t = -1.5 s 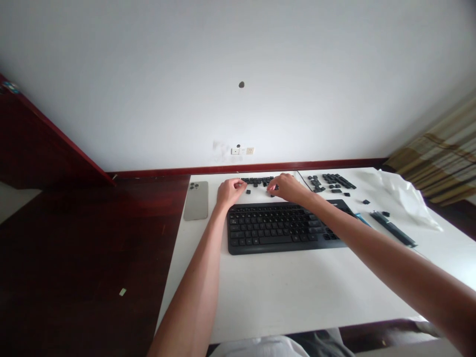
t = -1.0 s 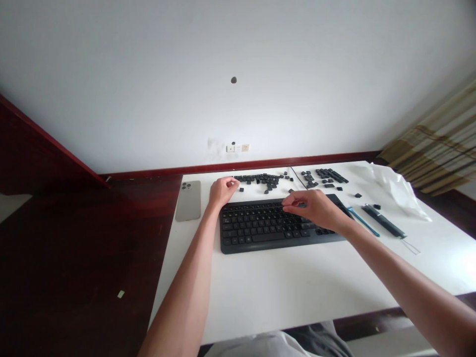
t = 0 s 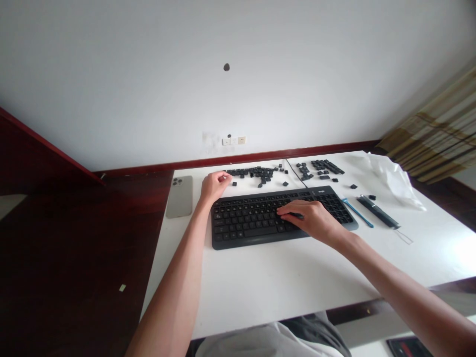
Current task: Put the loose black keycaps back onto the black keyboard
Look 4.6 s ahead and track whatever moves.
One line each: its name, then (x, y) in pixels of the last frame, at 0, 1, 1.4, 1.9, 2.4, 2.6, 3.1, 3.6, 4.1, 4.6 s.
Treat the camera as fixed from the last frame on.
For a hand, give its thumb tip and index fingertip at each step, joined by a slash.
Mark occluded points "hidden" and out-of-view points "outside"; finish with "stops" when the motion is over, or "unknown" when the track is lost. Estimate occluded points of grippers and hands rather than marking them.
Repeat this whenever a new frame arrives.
left hand: (231, 178)/(231, 181) (230, 179)/(231, 182) (230, 178)/(231, 181) (230, 177)/(230, 180) (236, 182)/(233, 181) (238, 185)/(234, 183) (235, 184)/(235, 182) (229, 181)/(233, 178) stops
right hand: (284, 214)/(276, 215) (285, 224)/(273, 217) (278, 197)/(270, 196) (264, 170)/(259, 171) (255, 176)/(251, 177) (254, 179)/(250, 181) (274, 164)/(267, 166) (265, 173)/(256, 175) (277, 165)/(270, 166) (273, 166)/(262, 170)

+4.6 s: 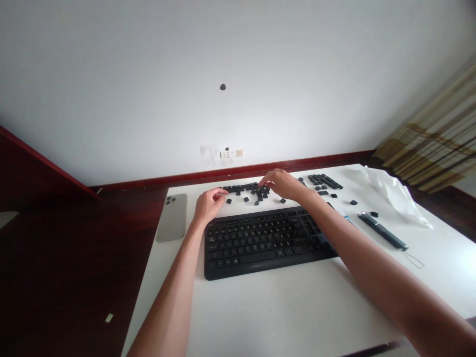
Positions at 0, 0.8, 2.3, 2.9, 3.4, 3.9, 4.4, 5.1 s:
left hand: (222, 198)/(227, 196) (222, 199)/(228, 197) (231, 201)/(229, 202) (208, 184)/(215, 185) (211, 186)/(215, 185) (216, 192)/(218, 189) stops
right hand: (270, 183)/(258, 187) (284, 188)/(280, 190) (256, 191)/(248, 190) (288, 175)/(281, 175) (334, 181)/(332, 182) (342, 194)/(338, 191) (350, 194)/(348, 192) (349, 188)/(345, 193)

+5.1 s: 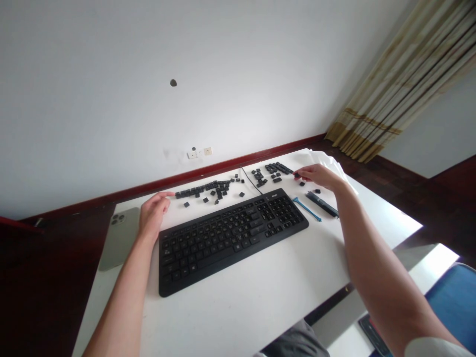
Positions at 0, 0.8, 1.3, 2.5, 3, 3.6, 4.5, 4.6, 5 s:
left hand: (170, 200)/(173, 197) (173, 201)/(176, 198) (174, 201)/(177, 199) (173, 201)/(179, 200) (175, 200)/(180, 200) (176, 200)/(181, 201) (186, 205)/(185, 203) stops
right hand: (296, 172)/(295, 177) (292, 176)/(289, 179) (315, 194)/(316, 192) (255, 177)/(256, 173) (210, 183)/(209, 182) (214, 182)/(211, 178) unknown

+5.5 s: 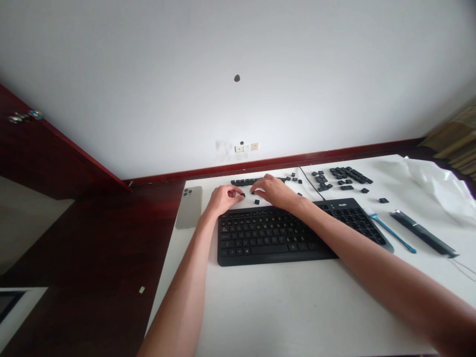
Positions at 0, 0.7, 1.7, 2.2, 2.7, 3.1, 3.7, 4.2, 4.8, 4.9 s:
black keycap: (242, 195) (243, 194) (243, 194) (243, 194) (243, 194) (243, 194) (239, 187) (264, 217) (266, 223) (266, 223)
black keycap: (251, 191) (261, 218) (260, 220) (260, 225) (259, 227) (259, 227) hidden hidden hidden hidden
left hand: (244, 197)/(243, 195) (243, 197)/(242, 195) (243, 197)/(242, 194) (243, 197)/(242, 195) (243, 197)/(242, 195) (243, 197)/(242, 194) (240, 189)/(239, 186) (265, 223)/(266, 219) (266, 227)/(265, 224) (267, 227)/(266, 224)
right hand: (257, 191)/(251, 192) (266, 218)/(261, 220) (264, 223)/(258, 219) (264, 226)/(259, 226) (263, 227)/(259, 230) (267, 231)/(265, 238) (264, 233)/(265, 240) (280, 208)/(271, 211) stops

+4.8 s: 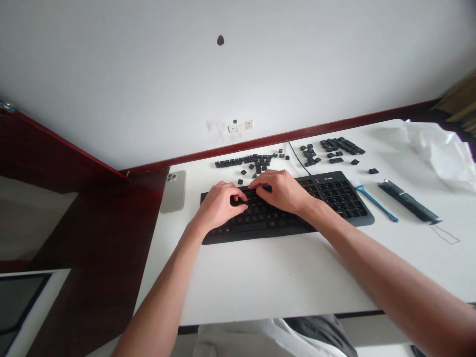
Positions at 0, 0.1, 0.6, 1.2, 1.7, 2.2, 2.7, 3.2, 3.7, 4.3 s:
black keycap: (240, 181) (240, 181) (240, 181) (240, 181) (240, 181) (239, 180) (239, 179) (264, 191) (265, 193) (256, 200)
left hand: (246, 206)/(246, 204) (247, 206)/(246, 203) (247, 207)/(245, 206) (244, 205)/(242, 206) (233, 185)/(229, 191) (205, 170)/(208, 181) (206, 171)/(210, 182) (232, 195)/(234, 205) (236, 198)/(242, 204) (220, 182)/(228, 188)
right hand: (262, 187)/(251, 190) (260, 189)/(249, 191) (251, 199)/(248, 200) (249, 200)/(249, 201) (247, 198)/(250, 198) (239, 181)/(236, 183) (243, 181)/(237, 182) (265, 192)/(263, 192) (268, 194)/(264, 194) (260, 201)/(256, 200)

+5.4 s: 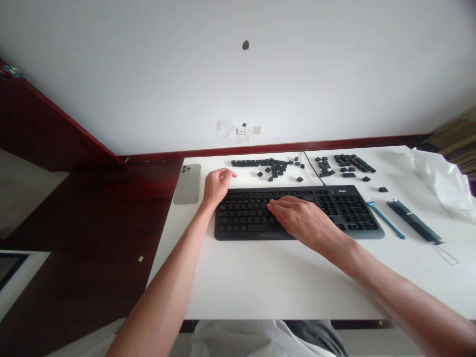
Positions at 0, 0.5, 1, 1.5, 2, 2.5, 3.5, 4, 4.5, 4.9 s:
black keycap: (260, 174) (260, 174) (260, 173) (277, 200) (276, 205) (277, 205) hidden hidden hidden hidden
black keycap: (268, 170) (268, 170) (268, 170) (268, 170) (268, 170) (268, 170) (268, 169) (266, 167) (289, 185) (282, 202)
right hand: (276, 213)/(268, 213) (275, 210)/(269, 208) (260, 175)/(258, 174) (280, 202)/(275, 198) (283, 205)/(275, 207) (279, 214)/(274, 212) (273, 170)/(270, 169) (269, 171)/(264, 169) (296, 190)/(288, 190) (287, 204)/(284, 202)

